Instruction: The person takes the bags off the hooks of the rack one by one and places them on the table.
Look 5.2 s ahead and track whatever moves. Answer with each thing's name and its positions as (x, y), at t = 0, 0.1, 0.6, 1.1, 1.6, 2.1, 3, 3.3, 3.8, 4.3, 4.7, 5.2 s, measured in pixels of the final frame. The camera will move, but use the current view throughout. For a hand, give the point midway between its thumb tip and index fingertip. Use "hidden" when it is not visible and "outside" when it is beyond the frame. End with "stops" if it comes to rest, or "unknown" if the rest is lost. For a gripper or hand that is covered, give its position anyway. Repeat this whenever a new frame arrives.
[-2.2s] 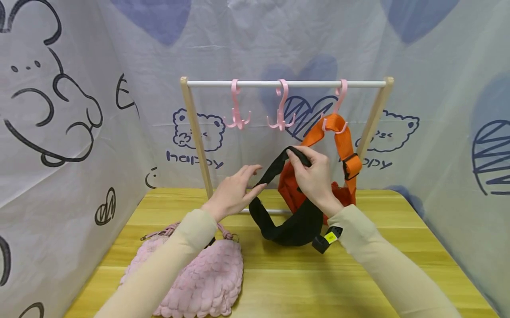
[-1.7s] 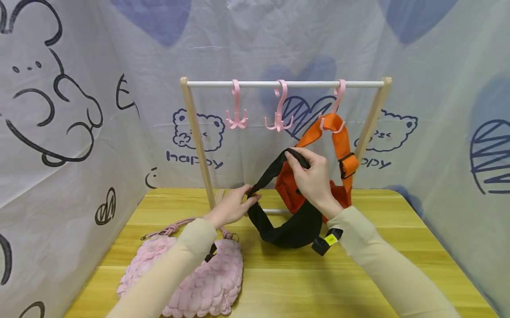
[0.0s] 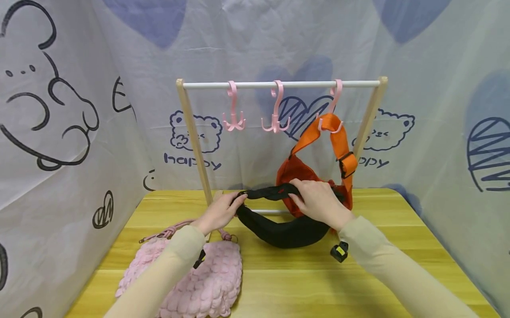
left hand: (243, 200) (241, 201) (247, 194) (253, 200) (258, 210) (257, 210) (248, 198) (252, 205) (252, 215) (250, 212) stops
right hand: (286, 189) (287, 192) (288, 201) (290, 206) (294, 208) (302, 204) (310, 198) (310, 199) (310, 202) (311, 207) (311, 209) (308, 222)

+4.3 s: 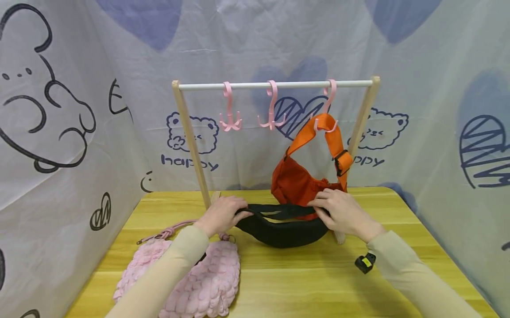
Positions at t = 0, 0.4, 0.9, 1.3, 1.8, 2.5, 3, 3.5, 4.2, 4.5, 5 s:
black crescent bag: (284, 233) (283, 232) (284, 233) (285, 236) (287, 235) (292, 255) (298, 270) (296, 277) (293, 279) stops
left hand: (247, 212) (247, 211) (247, 210) (248, 210) (244, 207) (250, 217) (255, 236) (256, 241) (254, 242) (249, 235) (233, 247)
right hand: (307, 205) (307, 207) (304, 221) (306, 216) (315, 215) (318, 226) (324, 238) (323, 243) (312, 242) (311, 243) (286, 255)

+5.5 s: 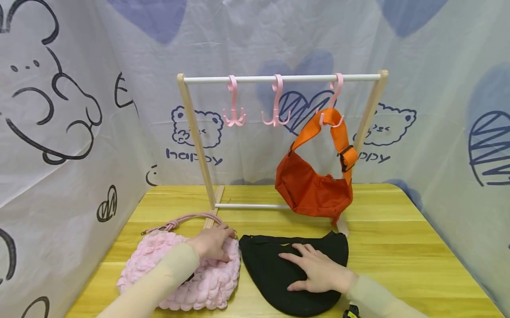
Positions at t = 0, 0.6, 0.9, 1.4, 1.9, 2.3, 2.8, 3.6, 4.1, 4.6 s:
black crescent bag: (294, 271) (288, 272) stops
pink puffy handbag: (181, 271) (170, 273) stops
left hand: (232, 246) (223, 247) (221, 246) (221, 247) (225, 239) (240, 223) (264, 205) (293, 160) (303, 138) (307, 112)
right hand: (280, 265) (271, 266) (268, 265) (266, 264) (268, 255) (277, 247) (292, 223) (317, 173) (332, 152) (336, 131)

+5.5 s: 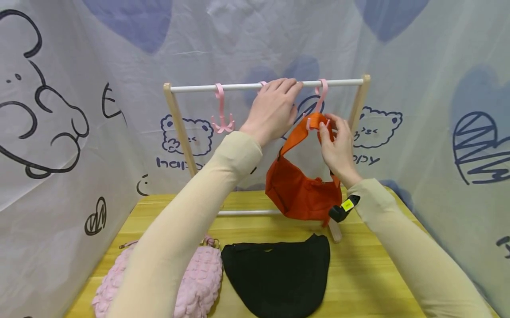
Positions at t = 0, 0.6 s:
left hand: (294, 97) (303, 91)

